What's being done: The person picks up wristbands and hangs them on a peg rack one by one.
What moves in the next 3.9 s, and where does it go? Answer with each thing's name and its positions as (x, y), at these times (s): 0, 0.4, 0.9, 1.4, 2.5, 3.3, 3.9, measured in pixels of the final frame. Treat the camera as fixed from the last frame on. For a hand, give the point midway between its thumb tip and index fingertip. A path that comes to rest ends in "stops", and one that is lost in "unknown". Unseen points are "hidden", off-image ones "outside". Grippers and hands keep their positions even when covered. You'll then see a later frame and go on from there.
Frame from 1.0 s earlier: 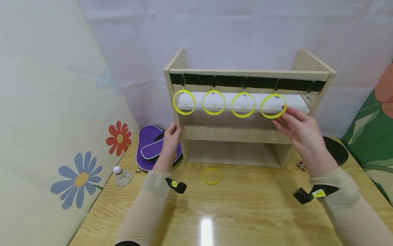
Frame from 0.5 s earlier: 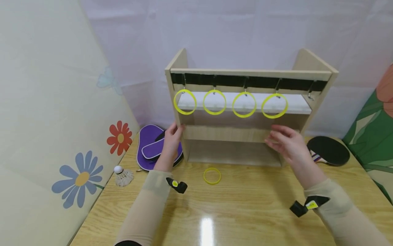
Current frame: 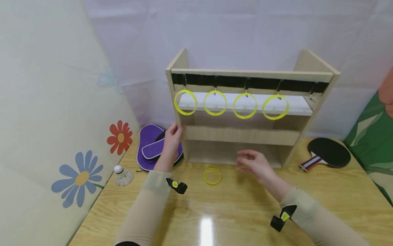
yellow wristband: (212, 176) (212, 176) (212, 176) (212, 176) (228, 175) (268, 149) (303, 120)
right hand: (225, 155) (212, 166) (209, 170) (205, 172) (221, 168) (262, 145) (302, 121)

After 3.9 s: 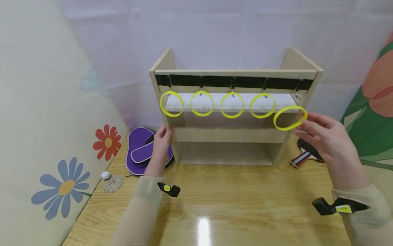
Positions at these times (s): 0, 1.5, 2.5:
yellow wristband: (290, 118) (293, 107) (293, 106)
right hand: (289, 119) (289, 113) (264, 140)

